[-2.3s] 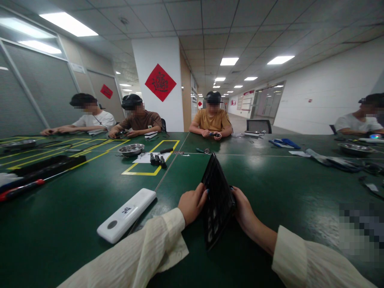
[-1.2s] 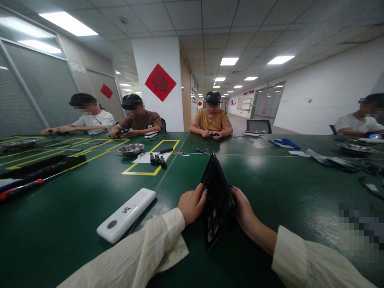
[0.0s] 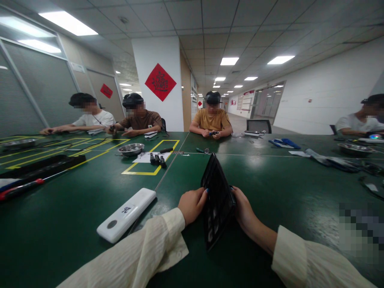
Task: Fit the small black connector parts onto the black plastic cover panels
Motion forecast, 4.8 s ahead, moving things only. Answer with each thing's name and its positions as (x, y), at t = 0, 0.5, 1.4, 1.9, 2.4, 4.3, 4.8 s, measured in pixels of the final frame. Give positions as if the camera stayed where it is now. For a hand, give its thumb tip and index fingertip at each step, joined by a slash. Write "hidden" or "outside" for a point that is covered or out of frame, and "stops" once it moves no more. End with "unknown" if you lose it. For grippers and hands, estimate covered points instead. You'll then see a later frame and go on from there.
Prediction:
glossy black plastic cover panel: (217, 202) (217, 202) (217, 202) (217, 202) (215, 202) hidden (207, 214)

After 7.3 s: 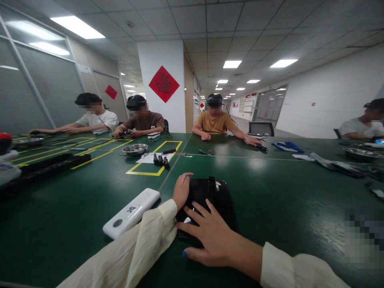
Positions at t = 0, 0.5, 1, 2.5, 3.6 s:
glossy black plastic cover panel: (209, 208) (216, 207) (232, 207) (298, 193) (314, 190)
small black connector bracket: (212, 186) (220, 186) (233, 185) (296, 176) (312, 175)
left hand: (187, 177)/(193, 176) (187, 180)/(189, 176) (191, 185)/(190, 178) (196, 187)/(201, 188) (197, 185)/(201, 190)
right hand: (184, 258)/(176, 227) (194, 242)/(182, 226) (199, 228)/(200, 216) (269, 190)/(263, 184) (288, 191)/(279, 182)

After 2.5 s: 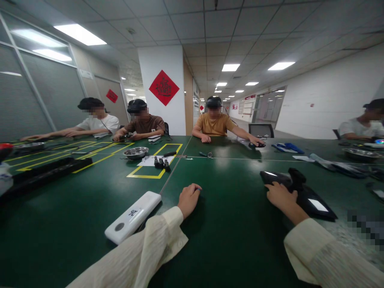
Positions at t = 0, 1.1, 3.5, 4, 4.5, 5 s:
glossy black plastic cover panel: (299, 194) (315, 192) (320, 191) stops
small black connector bracket: (296, 178) (312, 176) (319, 174) (321, 172) (280, 170) (245, 168)
right hand: (270, 191)/(264, 185) (289, 192)/(280, 184) (319, 176)/(323, 169) (310, 175)/(325, 171) unknown

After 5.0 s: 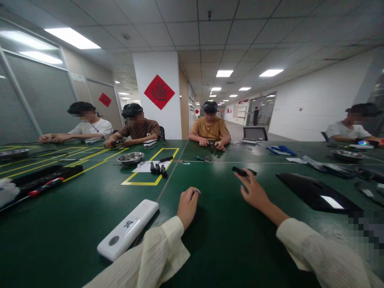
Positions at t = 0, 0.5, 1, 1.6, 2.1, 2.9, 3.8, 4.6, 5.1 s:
glossy black plastic cover panel: (316, 192) (316, 192) (316, 192) (316, 192) (317, 192) (317, 192) (319, 190) (318, 173) (246, 175)
small black connector bracket: (243, 172) (207, 200) (205, 204) (204, 205) (204, 205) (204, 205) (203, 205) stops
left hand: (197, 191)/(200, 195) (204, 196)/(206, 198) (205, 196)/(207, 199) (205, 197)/(207, 199) stops
right hand: (243, 187)/(236, 174) (220, 211)/(204, 209) (253, 182)/(244, 171) unknown

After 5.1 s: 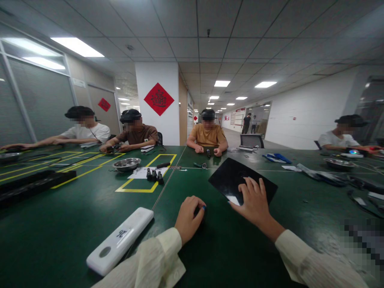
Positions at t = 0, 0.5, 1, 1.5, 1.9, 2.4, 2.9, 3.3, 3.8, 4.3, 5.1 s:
glossy black plastic cover panel: (242, 183) (222, 201) (222, 212) (225, 219) stops
left hand: (203, 207)/(205, 210) (204, 208)/(206, 210) (204, 211)/(206, 211) (204, 210)/(207, 211) (203, 207)/(205, 210) (204, 210)/(207, 212) (205, 210)/(207, 212) (204, 208)/(206, 210) (192, 197)/(194, 202) (194, 199)/(196, 200) (198, 202)/(199, 205)
right hand: (231, 200)/(240, 191) (214, 220)/(224, 209) (210, 231)/(221, 219) (221, 207)/(221, 196) (268, 187)/(271, 179) unknown

